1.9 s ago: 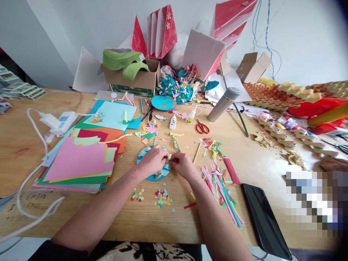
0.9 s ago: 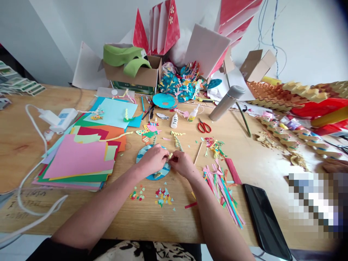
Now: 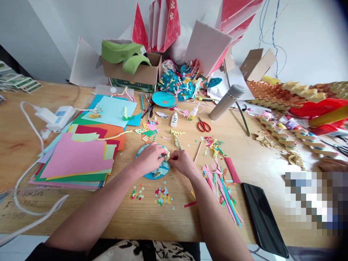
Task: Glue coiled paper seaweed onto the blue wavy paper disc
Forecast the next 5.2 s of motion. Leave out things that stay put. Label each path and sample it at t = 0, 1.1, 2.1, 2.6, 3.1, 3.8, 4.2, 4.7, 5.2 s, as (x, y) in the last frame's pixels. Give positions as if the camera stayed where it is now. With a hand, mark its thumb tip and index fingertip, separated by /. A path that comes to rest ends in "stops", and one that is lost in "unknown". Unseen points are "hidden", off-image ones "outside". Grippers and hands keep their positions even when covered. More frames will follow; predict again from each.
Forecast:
left hand: (162, 157)/(167, 158) (139, 152)/(146, 146) (138, 151)/(145, 145) (139, 151)/(146, 145) (138, 151)/(145, 145) (138, 152)/(145, 145) (148, 153)/(153, 147) (170, 160)/(171, 158) (165, 159)/(166, 159)

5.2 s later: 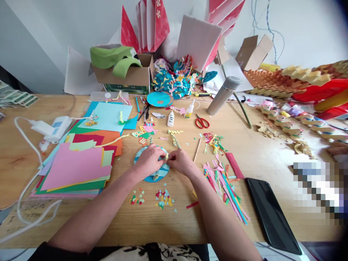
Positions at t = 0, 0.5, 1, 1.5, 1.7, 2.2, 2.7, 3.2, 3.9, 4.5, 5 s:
green coiled paper strip: (175, 142) (175, 142) (175, 142) (175, 142) (175, 142) (175, 142) (175, 142) (175, 142) (184, 135) (178, 140) (160, 153)
left hand: (163, 160)/(165, 160) (162, 159)/(163, 161) (163, 160)/(163, 162) (164, 160)/(165, 160) (162, 160)/(165, 159) (157, 159)/(162, 157) (153, 158)/(159, 156) (138, 157)/(144, 152) (134, 156)/(136, 149) (133, 158)/(136, 151) (151, 170)/(154, 167)
right hand: (170, 163)/(168, 165) (169, 163)/(167, 164) (171, 161)/(170, 161) (172, 158)/(171, 159) (173, 157)/(172, 158) (174, 156)/(173, 157) (179, 150)/(179, 152) (181, 147)/(181, 148) (183, 143)/(186, 144) (176, 152)/(179, 153) (154, 169)/(159, 168)

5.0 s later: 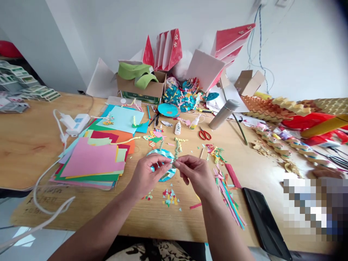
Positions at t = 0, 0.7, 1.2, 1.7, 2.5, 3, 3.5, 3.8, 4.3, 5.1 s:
green coiled paper strip: (176, 152) (165, 160) (156, 160) (154, 163) stops
left hand: (170, 164)/(171, 163) (161, 166)/(163, 165) (156, 172)/(155, 166) (155, 174)/(155, 167) (151, 170)/(153, 169) (154, 171)/(153, 167) (154, 173)/(151, 176) (154, 172)/(150, 175) (151, 168)/(146, 173) (153, 173)/(152, 175)
right hand: (173, 163)/(175, 165) (163, 167)/(164, 171) (154, 167)/(155, 171) (153, 170)/(153, 170) (155, 167)/(157, 164) (159, 162)/(156, 161) (157, 163)/(153, 163) (157, 164)/(154, 166) (157, 165)/(155, 164) (157, 161)/(157, 163)

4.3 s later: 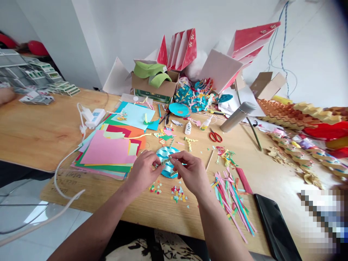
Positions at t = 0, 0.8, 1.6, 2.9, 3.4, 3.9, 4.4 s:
green coiled paper strip: (166, 160) (167, 161) (166, 159) (163, 171) (163, 173) (162, 173) (163, 157)
left hand: (163, 163)/(158, 167) (165, 168)/(164, 170) (168, 162)/(167, 161) (170, 165)/(167, 168) (172, 165)/(168, 168) (169, 162)/(165, 164) (166, 151)/(163, 153)
right hand: (171, 160)/(168, 160) (172, 156)/(170, 158) (168, 157)/(168, 161) (170, 154)/(174, 164) (169, 157)/(174, 165) (171, 152)/(172, 160) (160, 168)/(161, 174)

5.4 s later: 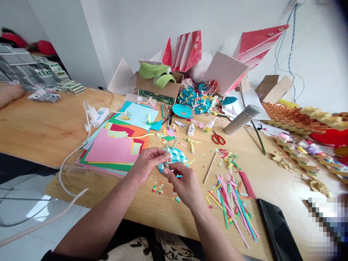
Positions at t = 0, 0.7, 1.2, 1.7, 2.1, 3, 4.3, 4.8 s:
green coiled paper strip: (167, 159) (171, 154) (174, 154) (174, 155) (174, 154) (170, 151) (164, 157) (163, 154)
left hand: (171, 156)/(169, 158) (173, 164)/(172, 166) (174, 165)/(174, 164) (173, 167)/(172, 163) (172, 166)/(172, 163) (170, 166)/(169, 157) (166, 166)/(164, 167) (170, 167)/(166, 164)
right hand: (165, 167)/(165, 171) (172, 157)/(172, 161) (178, 152)/(176, 156) (180, 150)/(178, 154) (179, 150)/(178, 154) (175, 147)/(175, 150) (183, 155)/(181, 157) (197, 161)/(193, 164)

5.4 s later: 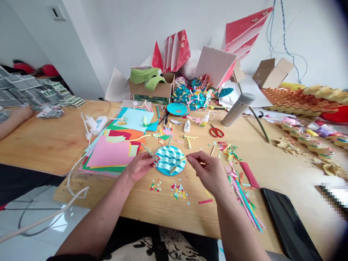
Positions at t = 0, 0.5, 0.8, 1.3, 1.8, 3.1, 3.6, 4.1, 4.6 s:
green coiled paper strip: (148, 150) (149, 148) (157, 153) (163, 160) stops
left hand: (156, 159)/(155, 158) (154, 156)/(154, 155) (161, 162)/(158, 161) (160, 165)/(160, 165) (160, 165)/(161, 165) (159, 166)/(161, 166) (160, 165)/(161, 166) (160, 165)/(161, 167) (160, 166)/(161, 163)
right hand: (188, 156)/(186, 162) (186, 158)/(184, 163) (187, 159)/(185, 164) (189, 159)/(187, 164) (188, 159)/(186, 164) (182, 159)/(181, 164) (182, 161)/(181, 166) (184, 167)/(184, 173) (166, 180)/(161, 180)

